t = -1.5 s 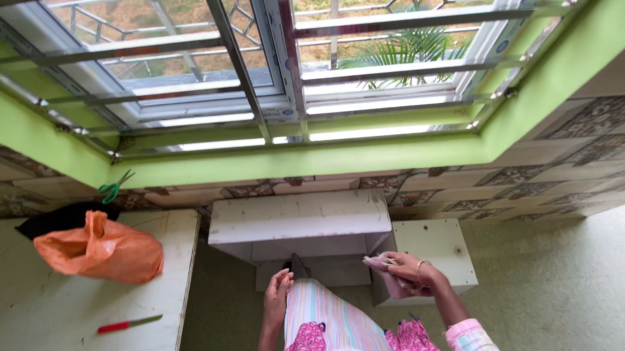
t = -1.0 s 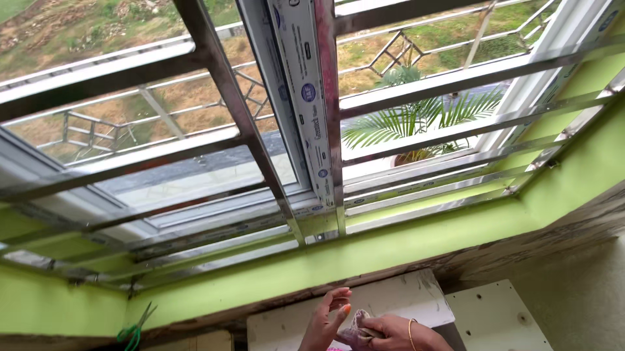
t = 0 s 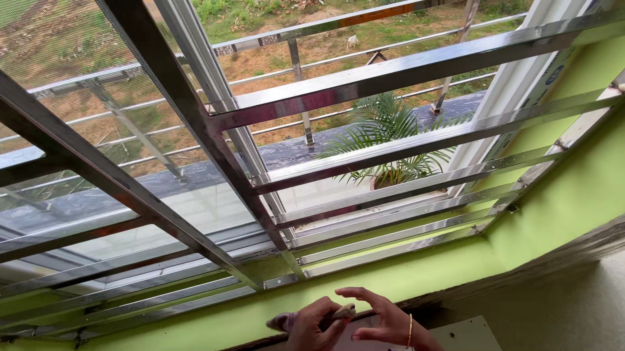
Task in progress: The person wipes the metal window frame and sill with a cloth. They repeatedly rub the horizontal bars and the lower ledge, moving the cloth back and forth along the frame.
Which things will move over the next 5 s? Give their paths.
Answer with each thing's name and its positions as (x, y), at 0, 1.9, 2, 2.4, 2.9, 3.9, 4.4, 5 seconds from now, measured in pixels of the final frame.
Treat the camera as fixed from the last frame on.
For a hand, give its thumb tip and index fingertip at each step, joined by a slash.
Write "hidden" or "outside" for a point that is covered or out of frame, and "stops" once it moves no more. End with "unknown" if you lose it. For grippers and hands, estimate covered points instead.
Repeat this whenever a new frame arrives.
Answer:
pinkish-purple cloth: (305, 319) (347, 316) (334, 293) (354, 260) outside outside outside outside
left hand: (345, 320)/(343, 314) (286, 295)/(285, 275) (293, 286)/(290, 268) (306, 268)/(301, 254) outside outside outside outside
right hand: (354, 337)/(344, 294) (368, 323)/(378, 287) (372, 313)/(377, 283) (410, 262)/(403, 248) outside outside outside (353, 7)/outside

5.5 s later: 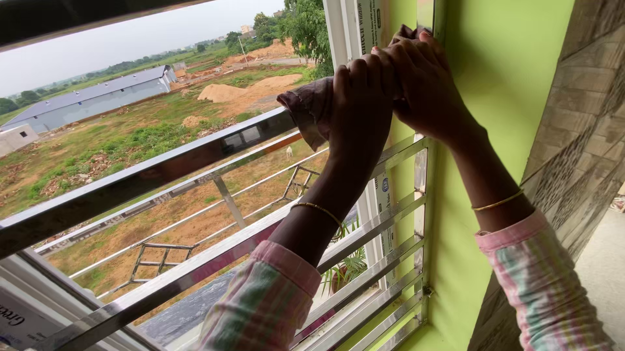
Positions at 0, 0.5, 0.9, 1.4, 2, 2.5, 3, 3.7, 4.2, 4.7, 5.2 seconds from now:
pinkish-purple cloth: (359, 86) (126, 173) (90, 197) (380, 87) (237, 240) (203, 267) (353, 172) (208, 267) (405, 142) (271, 210) (140, 344)
left hand: (376, 88)/(372, 56) (136, 187)/(141, 139) (143, 192)/(87, 194) (400, 100)/(401, 55) (251, 265)/(252, 219) (220, 274)/(198, 248) (371, 191)/(350, 185) (221, 275)/(193, 252) (415, 154)/(408, 126) (294, 228)/(271, 201) outside
right hand: (386, 89)/(378, 50) (185, 169)/(168, 119) (135, 208)/(139, 171) (408, 99)/(408, 57) (252, 234)/(267, 203) (214, 260)/(205, 238) (374, 186)/(357, 156) (223, 258)/(209, 237) (410, 136)/(414, 122) (270, 211)/(283, 176) outside

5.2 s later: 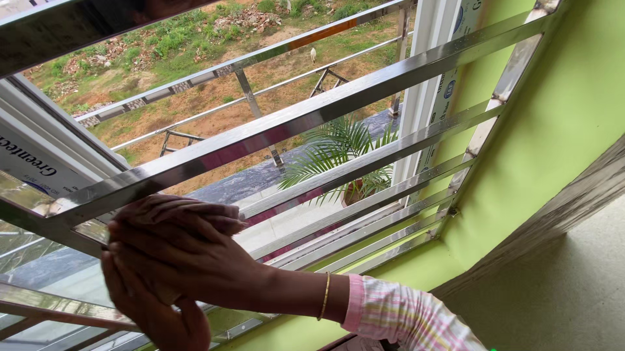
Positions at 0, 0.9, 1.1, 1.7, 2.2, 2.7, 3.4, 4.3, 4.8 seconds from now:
pinkish-purple cloth: (168, 234) (387, 160) (277, 205) (380, 169) (418, 148) (228, 239) (437, 138) (282, 255) (417, 184)
left hand: (183, 282)/(122, 255) (397, 176)/(375, 150) (280, 218)/(269, 194) (379, 196)/(385, 163) (428, 160)/(418, 121) (243, 252)/(213, 226) (450, 160)/(459, 122) (290, 278)/(272, 254) (423, 193)/(409, 170)
right hand: (154, 271)/(117, 242) (383, 169)/(394, 152) (288, 222)/(294, 197) (388, 165)/(389, 153) (420, 145)/(424, 128) (212, 246)/(206, 227) (448, 131)/(458, 117) (287, 265)/(272, 248) (415, 176)/(418, 162)

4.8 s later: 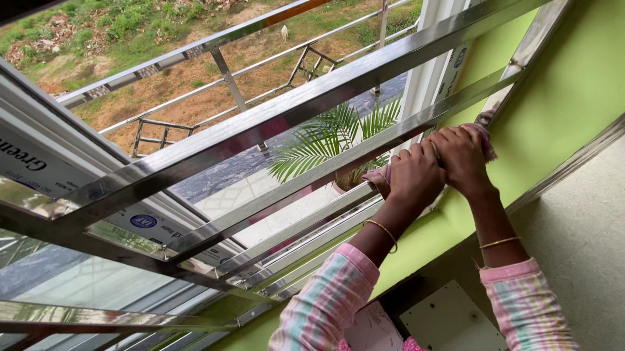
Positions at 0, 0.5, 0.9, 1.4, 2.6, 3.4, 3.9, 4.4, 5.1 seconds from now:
pinkish-purple cloth: (432, 163) (270, 255) (392, 192) (430, 169) (438, 162) (272, 260) (369, 230) (342, 245) (330, 246)
left hand: (440, 172)/(424, 148) (281, 270)/(259, 242) (394, 220)/(396, 189) (439, 181)/(430, 147) (459, 180)/(446, 137) (294, 289)/(268, 265) (385, 248)/(373, 218) (349, 272)/(354, 241) (342, 245)/(333, 238)
right hand: (428, 154)/(430, 140) (270, 252)/(266, 239) (395, 186)/(393, 174) (431, 159)/(433, 146) (436, 154)/(446, 135) (280, 273)/(266, 253) (376, 232)/(371, 213) (348, 255)/(355, 233) (344, 251)/(343, 239)

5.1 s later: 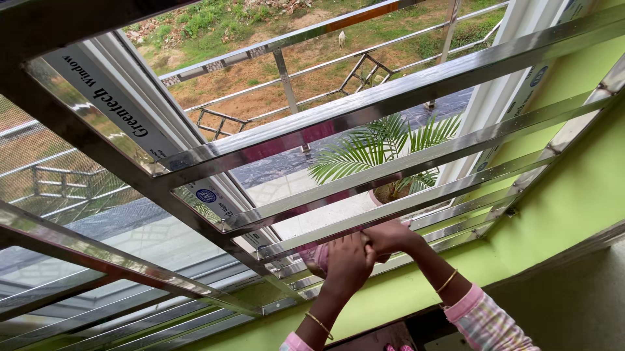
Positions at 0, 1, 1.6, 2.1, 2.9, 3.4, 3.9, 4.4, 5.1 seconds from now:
pinkish-purple cloth: (356, 249) (312, 276) (458, 214) (330, 258) (472, 208) (388, 242) (321, 263) (439, 221) (386, 241)
left hand: (369, 249)/(360, 241) (328, 296)/(309, 271) (455, 228)/(459, 198) (335, 265)/(327, 244) (472, 231)/(484, 203) (389, 262)/(399, 235) (331, 266)/(315, 248) (450, 226)/(436, 205) (387, 260)/(401, 233)
right hand: (369, 256)/(370, 244) (318, 280)/(308, 260) (459, 205)/(463, 200) (338, 263)/(341, 258) (470, 214)/(485, 196) (386, 252)/(400, 230) (323, 264)/(326, 257) (445, 222)/(443, 209) (384, 249)/(400, 228)

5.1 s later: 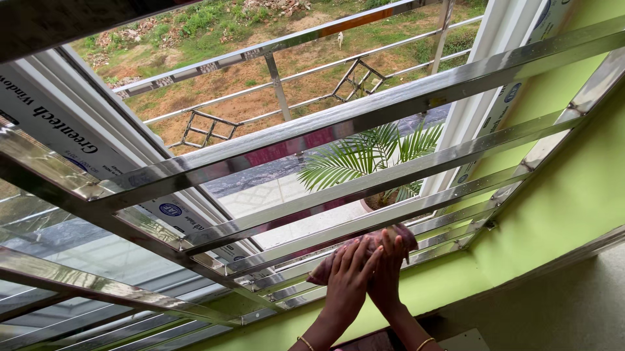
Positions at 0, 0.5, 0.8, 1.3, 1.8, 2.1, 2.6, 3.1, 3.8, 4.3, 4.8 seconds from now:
pinkish-purple cloth: (364, 253) (337, 270) (401, 242) (292, 284) (311, 287) (366, 272) (351, 273) (328, 285) (378, 258) (338, 275) (437, 236)
left hand: (364, 273)/(378, 246) (341, 286)/(345, 257) (401, 255)/(410, 227) (290, 298)/(288, 271) (306, 309)/(300, 288) (362, 281)/(362, 257) (351, 292)/(345, 274) (328, 292)/(324, 270) (375, 272)/(371, 256) (337, 286)/(332, 261) (430, 243)/(433, 225)
right hand: (364, 260)/(380, 240) (345, 281)/(349, 256) (403, 242)/(410, 223) (294, 288)/(288, 266) (313, 300)/(301, 282) (369, 274)/(367, 256) (356, 282)/(357, 267) (333, 283)/(329, 269) (380, 262)/(378, 250) (339, 279)/(337, 262) (436, 234)/(438, 223)

